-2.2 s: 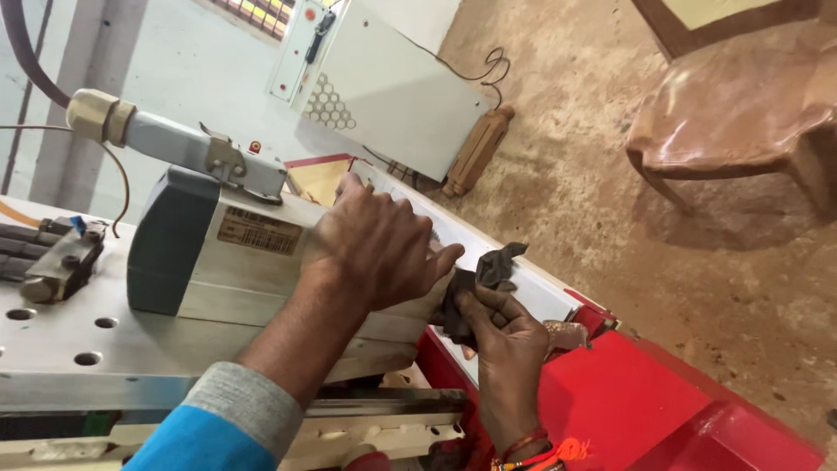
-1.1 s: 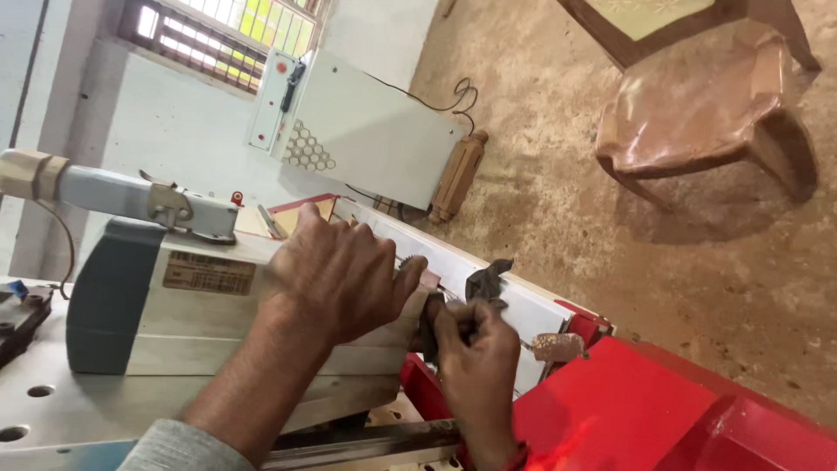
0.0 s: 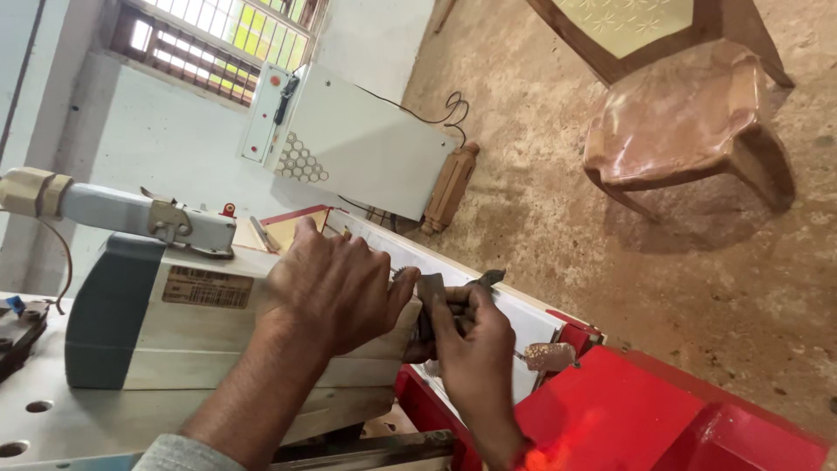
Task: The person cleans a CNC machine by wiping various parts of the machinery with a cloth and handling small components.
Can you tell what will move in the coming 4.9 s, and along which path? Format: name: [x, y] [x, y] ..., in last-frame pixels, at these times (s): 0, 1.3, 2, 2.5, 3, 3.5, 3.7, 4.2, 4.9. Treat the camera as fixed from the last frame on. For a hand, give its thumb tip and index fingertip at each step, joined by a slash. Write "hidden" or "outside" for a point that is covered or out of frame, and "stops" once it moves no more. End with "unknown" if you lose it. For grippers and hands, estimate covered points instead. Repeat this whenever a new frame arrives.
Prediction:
small folded dark sandpaper strip: [430, 290] [424, 275] [430, 304] [429, 290] [430, 270] [431, 286] [434, 291] [429, 330] [437, 308]
left hand: [411, 273]/[351, 305] [416, 277]/[357, 309] [402, 279]/[351, 322] [407, 265]/[371, 281] [406, 266]/[358, 285] [405, 269]/[359, 305] [404, 266]/[350, 306] [408, 271]/[354, 307] [392, 278]/[348, 311]
right hand: [436, 301]/[436, 303] [432, 298]/[430, 314] [430, 318]/[432, 318] [434, 302]/[438, 318] [428, 284]/[437, 313] [432, 298]/[444, 321] [429, 305]/[427, 306] [422, 346]/[426, 355] [431, 333]/[431, 352]

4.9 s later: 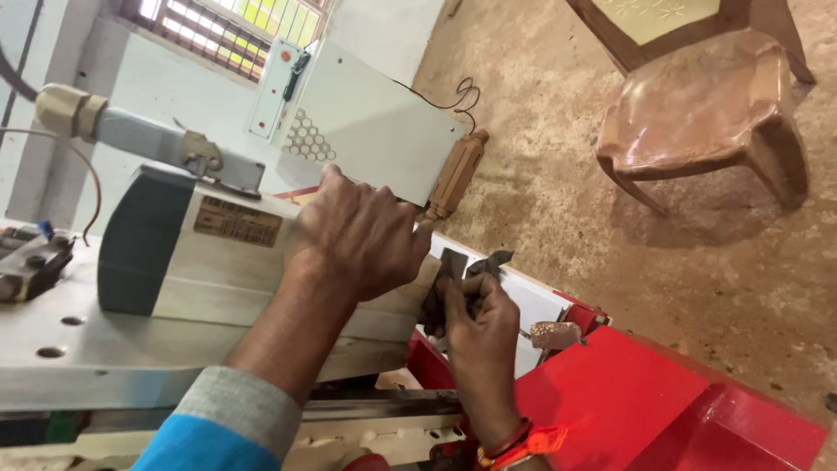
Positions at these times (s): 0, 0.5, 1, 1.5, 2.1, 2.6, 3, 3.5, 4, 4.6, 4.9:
small folded dark sandpaper strip: [452, 267] [451, 264] [442, 290] [443, 267] [444, 249] [451, 273] [446, 245] [439, 249] [439, 238] [437, 230] [430, 228]
left hand: [412, 231]/[365, 263] [415, 226]/[367, 265] [413, 235]/[367, 257] [415, 236]/[363, 266] [420, 229]/[382, 254] [417, 228]/[368, 261] [421, 227]/[376, 250] [415, 229]/[375, 247] [412, 224]/[380, 254] [421, 177]/[372, 185] [421, 169]/[367, 174]
right hand: [446, 291]/[445, 309] [453, 267]/[451, 295] [440, 308]/[438, 318] [437, 274]/[447, 288] [449, 260]/[458, 277] [446, 285]/[451, 297] [454, 266]/[458, 284] [440, 260]/[449, 271] [438, 246]/[452, 262] [439, 231]/[450, 243] [431, 231]/[441, 240]

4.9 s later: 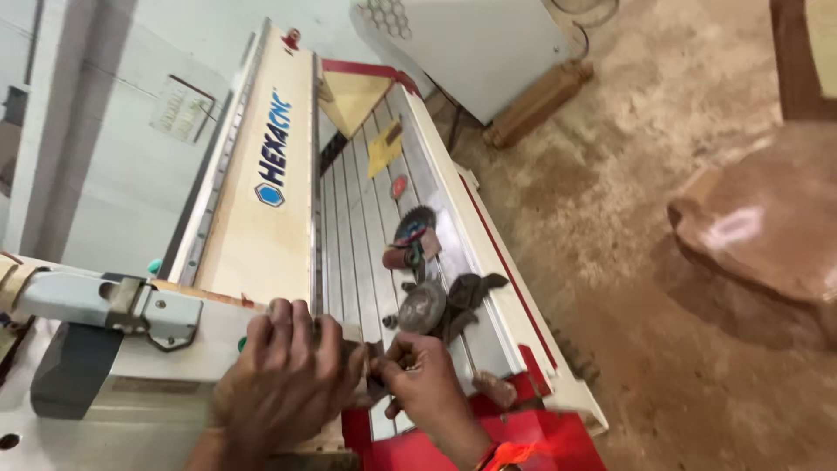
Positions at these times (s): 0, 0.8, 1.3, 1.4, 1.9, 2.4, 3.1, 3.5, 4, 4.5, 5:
small folded dark sandpaper strip: [375, 353] [371, 328] [357, 302] [363, 312] [348, 293] [356, 315] [343, 314] [357, 320] [362, 328] [351, 287] [348, 281]
left hand: [361, 352]/[314, 324] [361, 321]/[316, 308] [338, 273]/[317, 270] [341, 272]/[316, 270] [342, 272]/[322, 282] [344, 286]/[325, 295] [331, 309]/[322, 316] [336, 308]/[324, 312] [338, 333]/[329, 331] [332, 316]/[324, 321] [331, 310]/[328, 320]
right hand: [373, 361]/[379, 369] [367, 328]/[377, 342] [356, 304]/[366, 312] [371, 312]/[375, 322] [342, 290]/[352, 301] [345, 311]/[377, 323] [346, 310]/[364, 319] [364, 318]/[377, 323] [363, 326]/[384, 329] [349, 281]/[368, 295] [350, 277]/[363, 291]

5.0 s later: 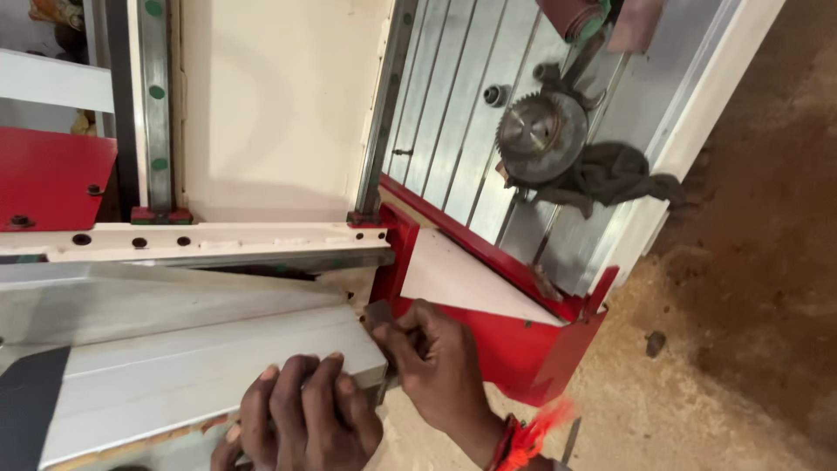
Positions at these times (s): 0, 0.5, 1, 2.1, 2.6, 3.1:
small folded dark sandpaper strip: [379, 317] [383, 362] [386, 385] [352, 321] [342, 279] [346, 294]
left hand: [334, 388]/[330, 386] [340, 400]/[327, 386] [342, 388]/[335, 380] [356, 381]/[343, 368] [364, 393]/[352, 381] [364, 396]/[358, 396]
right hand: [380, 329]/[393, 350] [391, 366]/[407, 375] [391, 377]/[407, 396] [356, 322]/[378, 334] [349, 285]/[357, 298] [349, 300]/[372, 306]

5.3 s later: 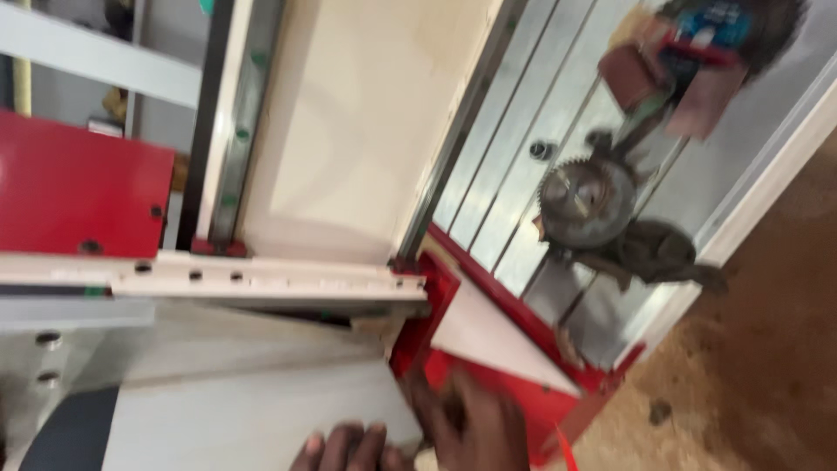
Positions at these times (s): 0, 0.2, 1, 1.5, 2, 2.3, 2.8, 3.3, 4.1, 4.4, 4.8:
small folded dark sandpaper strip: [415, 385] [403, 365] [516, 310] [520, 271] stops
dark olive cloth rag: [654, 253] [654, 253] [654, 253] [596, 286] [602, 268] [592, 282] [595, 262] stops
small silver saw blade on a rusty round hub: [587, 201] [587, 201] [587, 201] [587, 201] [587, 201] [587, 201] [560, 197] [541, 197] [679, 136] [719, 143] [698, 148]
right hand: [414, 390]/[438, 401] [408, 387]/[434, 408] [526, 307]/[537, 296] [569, 279]/[581, 261] [587, 260]/[572, 262] [570, 268]/[584, 254] [558, 271]/[532, 214] [540, 235]/[534, 208] [684, 131]/[687, 128] [734, 122]/[736, 123] [708, 134]/[784, 130]

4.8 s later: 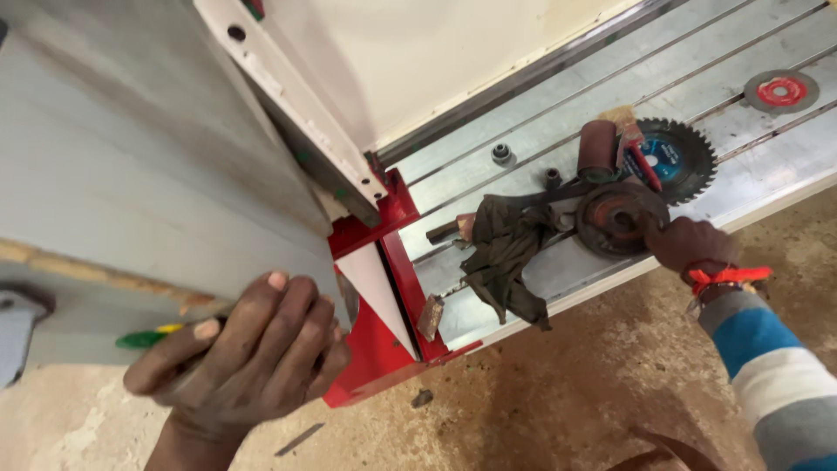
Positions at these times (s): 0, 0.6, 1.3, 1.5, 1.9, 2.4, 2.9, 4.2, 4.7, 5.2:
dark olive cloth rag: [505, 255] [504, 258] [336, 368] [351, 327] [337, 346] [344, 262] [338, 312] outside [360, 288] [295, 383]
left hand: [323, 327]/[306, 311] [321, 324]/[310, 322] [319, 330]/[310, 312] [325, 326]/[317, 313] [327, 328]/[316, 311] [326, 319]/[312, 306] [318, 319]/[315, 306] outside [221, 296]/[297, 261] [158, 365]/[227, 306]
right hand: [639, 215]/[671, 241] [505, 254]/[518, 230] [355, 271]/[328, 277] [338, 233]/[320, 260] [356, 347]/[351, 342] [372, 289]/[362, 272] [302, 244]/[283, 255] outside [169, 296]/[220, 192] [137, 314]/[147, 203]

